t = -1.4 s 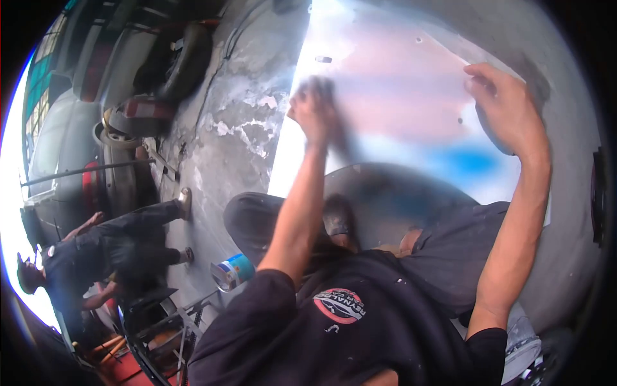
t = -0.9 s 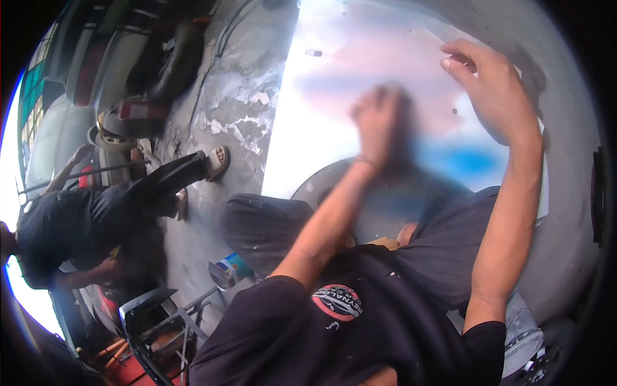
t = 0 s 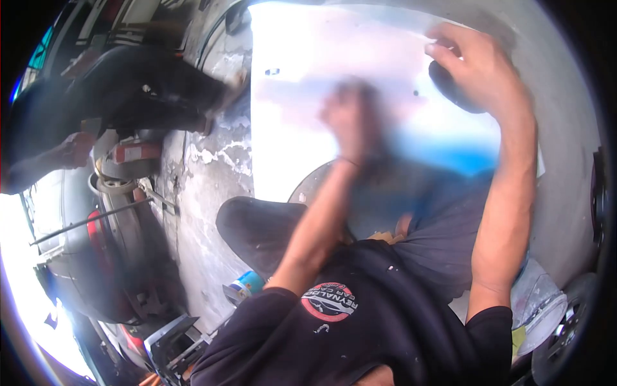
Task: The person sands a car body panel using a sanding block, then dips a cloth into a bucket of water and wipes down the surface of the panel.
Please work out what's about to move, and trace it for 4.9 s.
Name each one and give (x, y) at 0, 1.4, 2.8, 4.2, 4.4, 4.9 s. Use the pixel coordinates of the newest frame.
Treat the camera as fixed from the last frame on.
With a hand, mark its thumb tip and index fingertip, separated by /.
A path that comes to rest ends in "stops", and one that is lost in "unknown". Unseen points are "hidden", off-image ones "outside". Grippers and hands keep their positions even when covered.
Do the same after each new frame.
sanding block with brown sandpaper: (353, 93) (292, 111) (294, 139) (382, 104) (385, 71) (430, 100)
left hand: (361, 101)/(351, 83) (299, 120)/(286, 102) (292, 134)/(277, 126) (381, 122)/(392, 99) (384, 87)/(392, 66) (429, 122)/(440, 103)
right hand: (436, 46)/(438, 32) (389, 46)/(396, 43) (401, 52)/(399, 40) (408, 46)/(415, 35) (418, 43)/(426, 33) (449, 45)/(443, 32)

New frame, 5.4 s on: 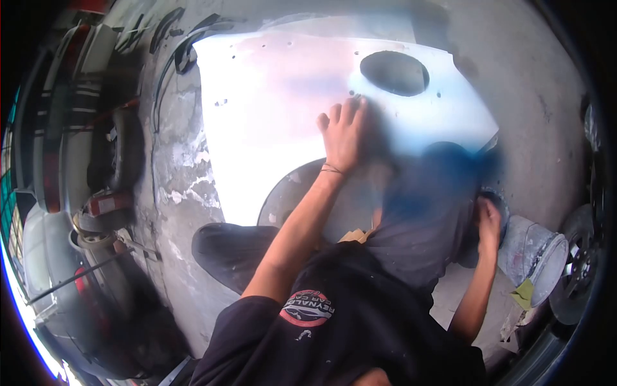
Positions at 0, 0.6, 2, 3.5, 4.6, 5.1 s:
sanding block with brown sandpaper: (359, 106) (319, 83) (251, 102) (315, 82) (182, 117) (227, 117)
left hand: (361, 119)/(363, 94) (329, 100)/(326, 77) (257, 101)/(250, 96) (308, 93)/(319, 74) (181, 129)/(198, 113) (211, 122)/(228, 100)
right hand: (481, 197)/(475, 194) (482, 205)/(476, 202) (280, 23)/(277, 15) (316, 18)/(318, 7) (206, 133)/(197, 123) (227, 118)/(226, 99)

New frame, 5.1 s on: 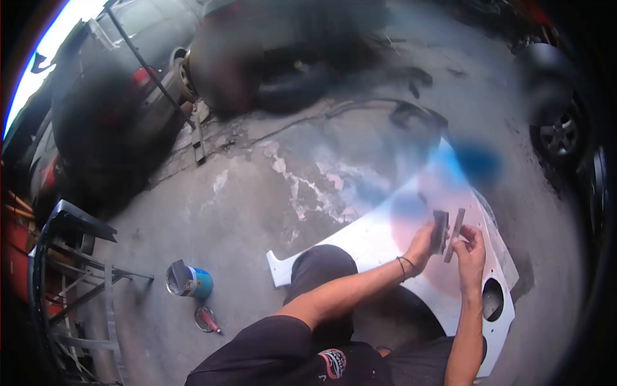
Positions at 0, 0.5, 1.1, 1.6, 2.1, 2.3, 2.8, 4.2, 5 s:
sanding block with brown sandpaper: (443, 233) (453, 225) (458, 229) (446, 245) (451, 250) (447, 247) (460, 251) (480, 217) (488, 220)
left hand: (431, 217)/(447, 220) (446, 215)/(457, 205) (453, 223)/(462, 209) (442, 246)/(450, 243) (451, 245)/(453, 225) (448, 246)/(449, 224) (463, 247)/(467, 237) (417, 222)/(399, 181) (418, 222)/(401, 181)
right hand: (453, 241)/(460, 229) (451, 248)/(463, 233) (455, 245)/(466, 227) (438, 261)/(449, 245) (452, 268)/(458, 251) (448, 265)/(454, 248) (460, 258)/(463, 251) (476, 222)/(480, 217) (487, 222)/(489, 216)

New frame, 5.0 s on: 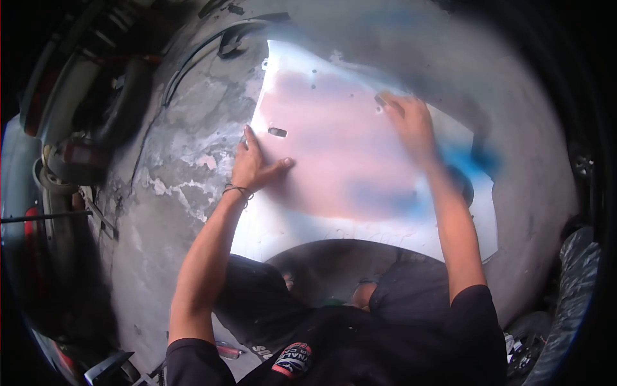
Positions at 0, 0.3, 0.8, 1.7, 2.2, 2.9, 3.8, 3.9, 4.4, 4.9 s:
sanding block with brown sandpaper: (386, 100) (370, 88) (331, 85) (298, 71) (260, 92) (260, 88) (257, 108) (253, 110) (252, 121) (280, 113)
left hand: (291, 163)/(242, 131) (286, 177)/(243, 128) (287, 177)/(241, 129) (283, 176)/(241, 130) (283, 176)/(241, 131) (272, 198)/(241, 147) stops
right hand: (384, 105)/(385, 94) (369, 92)/(372, 85) (334, 89)/(340, 80) (297, 81)/(301, 71) (269, 95)/(270, 81) (265, 97)/(263, 84) (263, 121)/(260, 108) (263, 120)/(261, 107) (269, 130)/(260, 121) (294, 127)/(287, 116)

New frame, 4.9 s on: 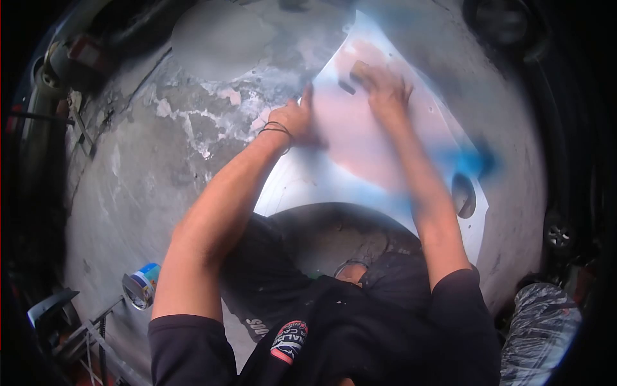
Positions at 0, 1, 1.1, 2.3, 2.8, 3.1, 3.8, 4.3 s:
sanding block with brown sandpaper: (362, 72) (404, 110) (424, 126) (412, 104) (405, 67) (405, 67) (402, 68) (387, 48)
right hand: (370, 90)/(366, 78) (414, 123)/(410, 110) (426, 136)/(422, 123) (415, 114)/(412, 103) (408, 80)/(405, 69) (405, 76)/(402, 63) (400, 73)/(398, 61) (390, 57)/(384, 47)

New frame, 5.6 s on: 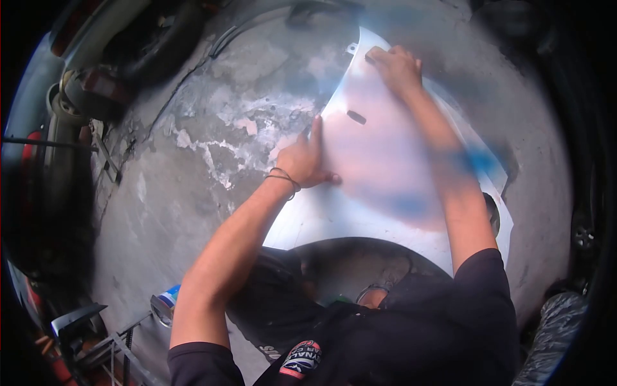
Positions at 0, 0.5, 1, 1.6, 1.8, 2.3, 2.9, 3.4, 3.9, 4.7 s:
sanding block with brown sandpaper: (375, 56) (374, 55) (350, 111) (361, 96) (369, 84) (384, 84) (392, 96) (383, 94) (388, 121) (401, 165)
right hand: (383, 67)/(375, 56) (372, 69)/(369, 58) (357, 120)/(353, 104) (367, 112)/(357, 98) (377, 97)/(369, 83) (387, 93)/(382, 83) (392, 102)/(386, 92) (389, 108)/(381, 97) (393, 142)/(385, 127) (410, 171)/(403, 157)

